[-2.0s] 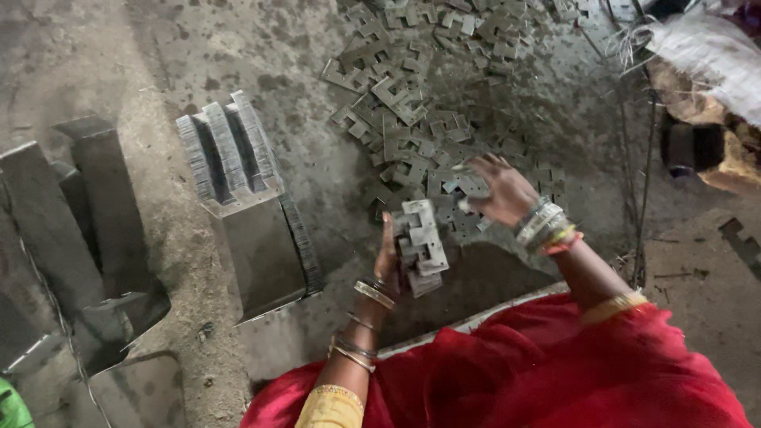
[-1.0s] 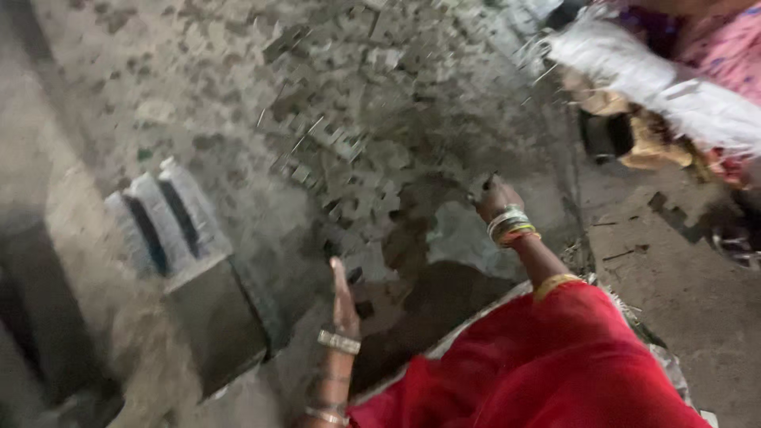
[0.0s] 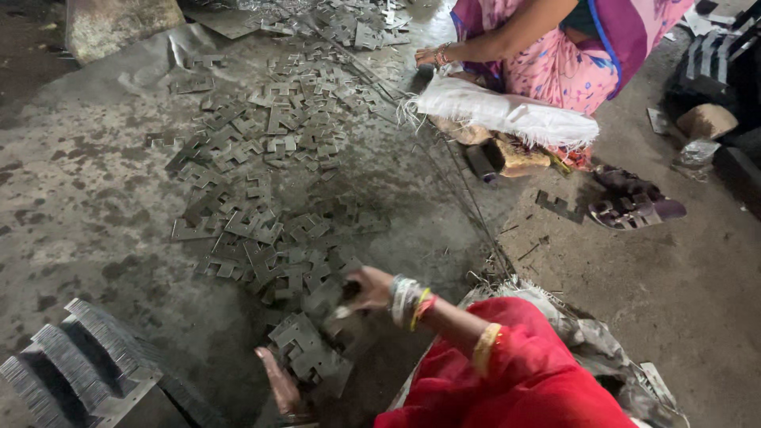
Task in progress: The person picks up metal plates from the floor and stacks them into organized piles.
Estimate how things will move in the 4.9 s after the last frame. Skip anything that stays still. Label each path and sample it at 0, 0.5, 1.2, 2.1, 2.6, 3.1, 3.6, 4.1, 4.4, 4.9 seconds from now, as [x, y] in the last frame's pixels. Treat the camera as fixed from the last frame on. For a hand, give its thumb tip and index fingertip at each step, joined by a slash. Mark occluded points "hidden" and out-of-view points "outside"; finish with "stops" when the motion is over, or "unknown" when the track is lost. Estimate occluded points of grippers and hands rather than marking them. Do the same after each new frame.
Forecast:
bunch of E-shaped metal plates: [309, 354] [308, 350] [285, 346] [280, 350] [276, 353] [287, 341] [293, 338] [304, 342] [299, 338] [295, 339]
left hand: [260, 346]/[272, 335] [262, 347]/[261, 332] [245, 343]/[281, 323] [228, 351]/[254, 328] [225, 351]/[254, 329] [250, 337]/[258, 317] [252, 329]/[278, 313] [274, 332]/[284, 313] [256, 334]/[263, 320] [254, 333]/[266, 316]
right hand: [344, 312]/[344, 275] [352, 282]/[356, 272] [349, 269]/[349, 260] [342, 295]/[343, 288] [345, 323]/[347, 296] [358, 292]/[348, 282] [339, 328]/[328, 333] [328, 304]/[343, 276] [337, 307]/[345, 284] [332, 288]/[335, 271]

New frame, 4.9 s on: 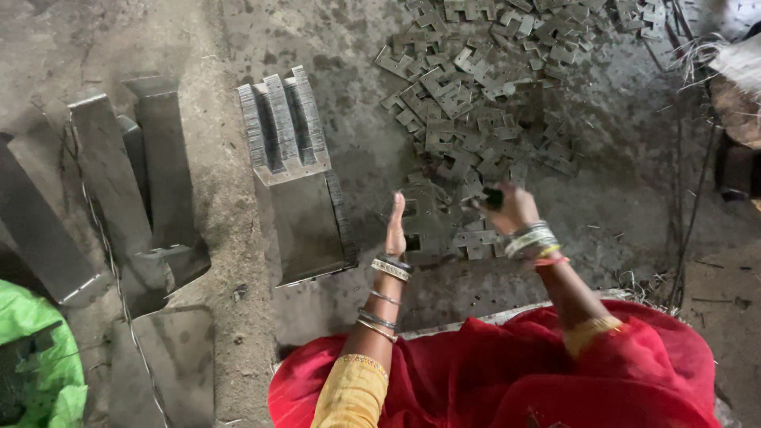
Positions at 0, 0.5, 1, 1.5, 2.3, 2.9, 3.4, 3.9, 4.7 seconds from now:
left hand: [403, 197]/[412, 190] [404, 200]/[410, 190] [407, 212]/[415, 202] [392, 202]/[399, 193] [400, 208]/[410, 205] [409, 214]/[423, 212] [399, 207]/[418, 206] stops
right hand: [480, 204]/[491, 191] [482, 233]/[494, 218] [485, 190]/[492, 185] [477, 204]/[487, 176] [505, 239]/[502, 223] [476, 182]/[484, 170] [487, 192]/[488, 167] [484, 189]/[481, 182] [468, 208]/[471, 189]

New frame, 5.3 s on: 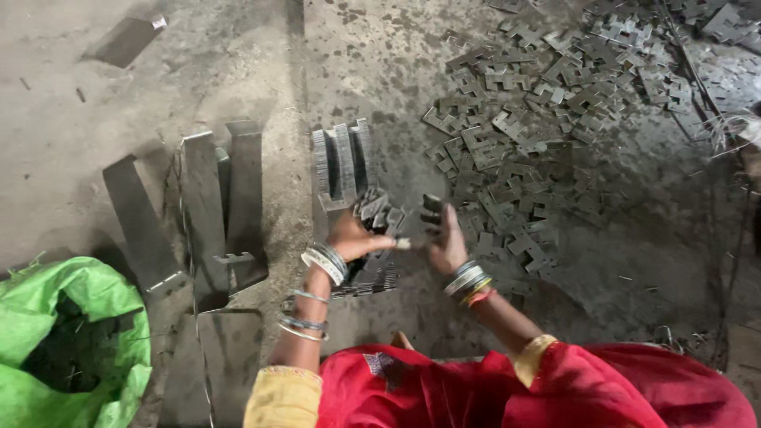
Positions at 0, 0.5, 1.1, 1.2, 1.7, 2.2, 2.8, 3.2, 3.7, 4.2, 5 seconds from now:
bunch of E-shaped metal plates: [376, 216] [378, 249] [357, 264] [356, 262] [347, 228] [341, 212] [345, 199] stops
left hand: [391, 243]/[378, 203] [371, 282]/[364, 252] [295, 234]/[321, 224] [293, 231]/[330, 220] [303, 235]/[308, 223] [288, 200]/[298, 199] [396, 239]/[402, 227] [468, 261]/[466, 252] [465, 262]/[457, 255] [464, 252]/[460, 252] [439, 232]/[447, 229]
right hand: [419, 224]/[426, 199] [379, 278]/[387, 223] [376, 278]/[372, 236] [376, 270]/[371, 233] [383, 220]/[359, 198] [349, 226]/[367, 186] [473, 206]/[473, 187] [511, 202]/[502, 181] [509, 199]/[502, 181] [507, 255]/[499, 227] [480, 275]/[490, 254]

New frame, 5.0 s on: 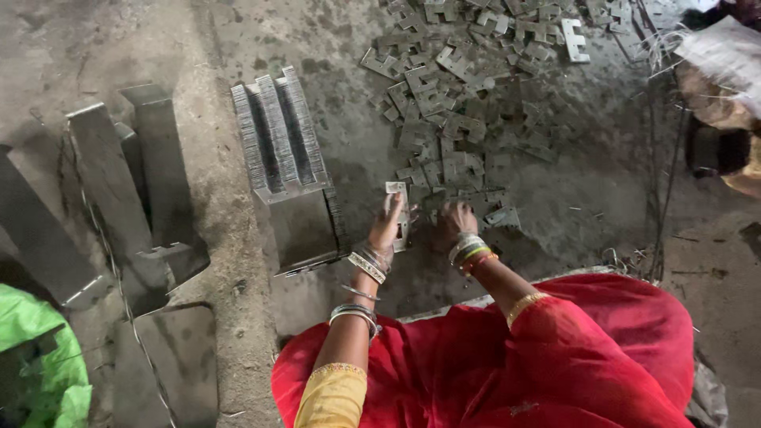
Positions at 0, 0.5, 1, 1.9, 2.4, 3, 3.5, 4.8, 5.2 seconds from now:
bunch of E-shaped metal plates: [398, 214] [395, 218] [406, 226] [424, 232] [420, 232] [419, 225] [420, 227] [400, 212] [404, 215]
left hand: [397, 198]/[403, 192] [395, 194]/[399, 194] [390, 194]/[402, 201] [414, 200]/[417, 199] [424, 212]/[426, 220] [402, 195]/[431, 205] [400, 196]/[426, 201] [382, 193]/[391, 191] [365, 188]/[396, 186]
right hand: [439, 234]/[448, 211] [443, 212]/[461, 202] [428, 214]/[441, 199] [489, 213]/[494, 201] [501, 228]/[505, 223] [510, 207]/[518, 202] [479, 211]/[485, 190] [451, 169]/[466, 153] [462, 188]/[467, 177]

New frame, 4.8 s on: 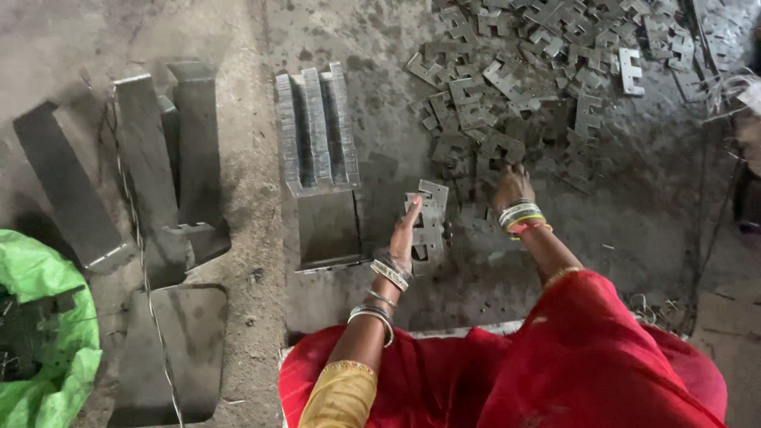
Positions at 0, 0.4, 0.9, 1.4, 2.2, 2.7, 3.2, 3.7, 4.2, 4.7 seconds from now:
left hand: [414, 201]/[421, 198] [398, 193]/[428, 194] [392, 193]/[433, 203] [397, 191]/[440, 207] [397, 189]/[437, 199] [396, 190]/[435, 200] [420, 196]/[445, 218] [445, 227]/[443, 215] [387, 193]/[393, 177] [399, 190]/[429, 193]
right hand: [482, 185]/[500, 172] [492, 206]/[498, 195] [512, 216]/[519, 215] [514, 228]/[510, 204] [499, 211]/[500, 192] [496, 238]/[496, 233] [446, 189]/[447, 161] [464, 198]/[463, 187] [466, 183]/[470, 170] [483, 221]/[495, 210]

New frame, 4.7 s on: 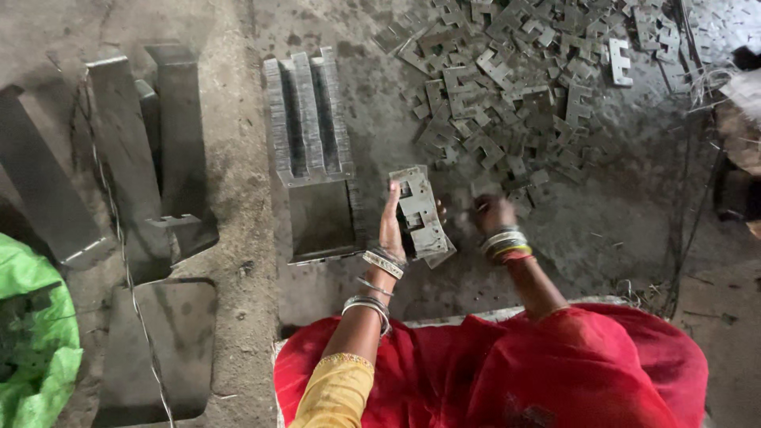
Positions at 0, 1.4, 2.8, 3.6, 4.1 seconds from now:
left hand: [391, 188]/[421, 190] [401, 193]/[411, 191] [390, 192]/[416, 188] [395, 192]/[403, 187] [403, 198]/[409, 186]
right hand: [474, 218]/[485, 206] [494, 205]/[497, 200] [481, 212]/[489, 189] [510, 212]/[524, 209] [508, 219]/[522, 215]

